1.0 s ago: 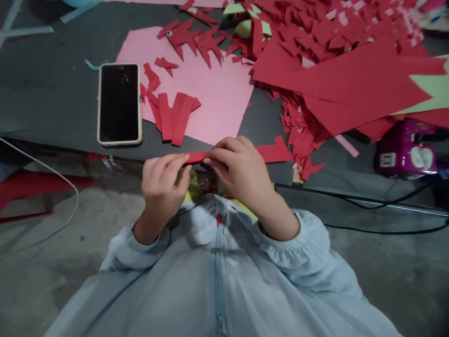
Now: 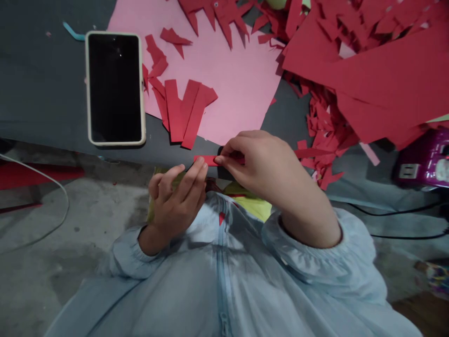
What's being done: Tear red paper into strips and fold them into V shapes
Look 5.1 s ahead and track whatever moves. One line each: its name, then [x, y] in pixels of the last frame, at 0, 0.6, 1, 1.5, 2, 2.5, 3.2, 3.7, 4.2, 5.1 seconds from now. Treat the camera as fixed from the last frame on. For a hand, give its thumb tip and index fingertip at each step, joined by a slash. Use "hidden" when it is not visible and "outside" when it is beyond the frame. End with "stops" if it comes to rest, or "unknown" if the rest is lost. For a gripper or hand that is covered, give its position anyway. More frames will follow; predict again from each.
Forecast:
long red paper strip: [247, 159] [253, 159] [255, 155] [266, 159] [269, 159] [269, 158] [259, 166] [259, 168] [253, 167] [250, 165]
left hand: [201, 185]/[209, 166] [203, 185]/[208, 163] [208, 188]/[219, 168] [218, 188]/[222, 161] [212, 187]/[223, 164] [211, 186]/[226, 164] [238, 191]/[238, 166] [232, 192]/[253, 167] [233, 194]/[255, 168] [257, 193]/[272, 171]
right hand: [225, 156]/[225, 162] [225, 154]/[224, 161] [230, 162]/[237, 162] [251, 158]/[253, 166] [249, 163]/[261, 168] [254, 159]/[261, 169] [254, 163]/[258, 170] [282, 170]/[286, 180] [283, 169]/[285, 179] [305, 172]/[310, 183]

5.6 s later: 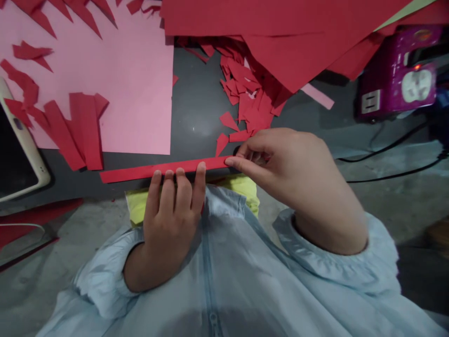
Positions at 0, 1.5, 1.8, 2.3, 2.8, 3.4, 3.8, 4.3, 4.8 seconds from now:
left hand: [193, 194]/[206, 167] [208, 189]/[231, 166] [211, 188]/[234, 163] [202, 199]/[209, 176] [166, 205]/[164, 183] [128, 209]/[126, 184] [124, 206]/[121, 186] [127, 201]/[121, 185] [133, 199]/[134, 186]
right hand: [234, 157]/[242, 171] [251, 164]/[260, 169] [253, 179]/[244, 170] [239, 186]/[231, 165] [240, 188]/[231, 169] [240, 189]/[232, 170] [238, 187]/[231, 169] [244, 187]/[235, 168] [240, 184]/[235, 167]

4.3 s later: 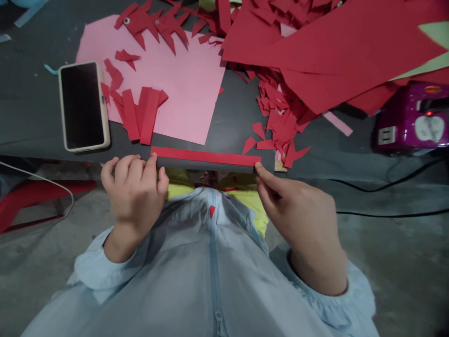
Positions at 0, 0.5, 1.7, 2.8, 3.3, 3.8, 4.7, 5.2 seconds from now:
long red paper strip: [206, 156] [206, 157] [206, 157] [206, 158] [206, 157] [204, 162] [260, 199] [247, 214]
left hand: [161, 171]/[159, 158] [168, 170]/[169, 160] [152, 174]/[159, 159] [146, 173]/[152, 159] [187, 172]/[192, 152] [217, 168]/[222, 157] [257, 204]/[245, 204] [237, 202]/[234, 196]
right hand: [263, 182]/[256, 167] [259, 181]/[255, 167] [259, 181]/[255, 168] [261, 183]/[257, 169] [260, 182]/[254, 168] [263, 180]/[254, 166] [302, 172]/[275, 166] [238, 189]/[243, 188]

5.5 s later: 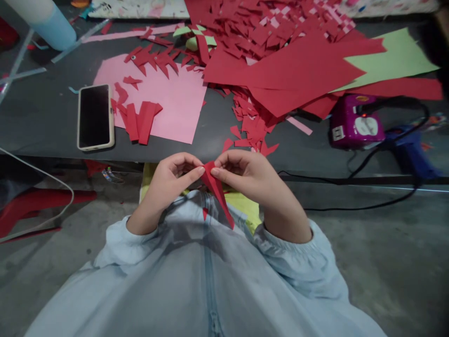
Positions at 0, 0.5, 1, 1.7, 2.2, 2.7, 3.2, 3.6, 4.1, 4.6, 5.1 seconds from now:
long red paper strip: [217, 192] [217, 190] [214, 187] [215, 188] [217, 195] [214, 189] [212, 182] [214, 186] [213, 180] stops
left hand: [207, 169]/[202, 168] [210, 169]/[205, 171] [212, 163]/[206, 166] [212, 159]/[204, 163] [212, 156]/[204, 160] [212, 156]/[203, 160] [212, 161]/[203, 162] stops
right hand: [208, 172]/[215, 175] [208, 171]/[212, 168] [209, 165]/[215, 164] [211, 159]/[215, 161] [211, 155]/[216, 158] stops

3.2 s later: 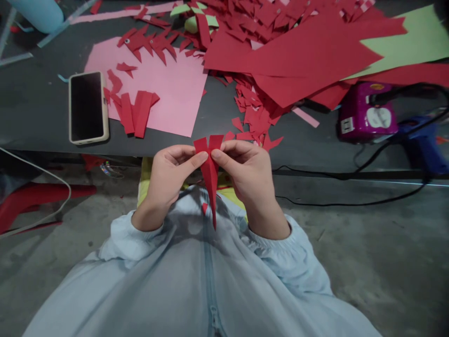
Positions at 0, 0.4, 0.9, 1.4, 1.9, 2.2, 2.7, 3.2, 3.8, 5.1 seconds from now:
long red paper strip: [211, 178] [213, 182] [212, 176] [215, 178] [214, 177] [214, 173] [212, 174] [206, 167] [206, 163] [207, 160]

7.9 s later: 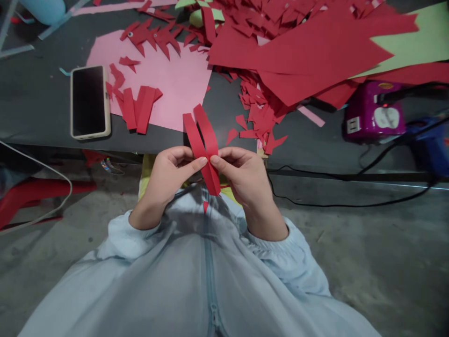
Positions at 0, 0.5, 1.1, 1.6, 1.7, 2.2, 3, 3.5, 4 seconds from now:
long red paper strip: [204, 149] [210, 152] [209, 144] [209, 142] [209, 142] [210, 144] [209, 141] [205, 137] [209, 134]
left hand: [211, 162]/[199, 164] [217, 165]/[209, 155] [214, 160]/[199, 161] [210, 157]/[199, 159] [213, 161]/[200, 163] [215, 160]/[202, 163] [213, 156]/[201, 161] [214, 162]/[202, 164] [216, 165]/[206, 162]

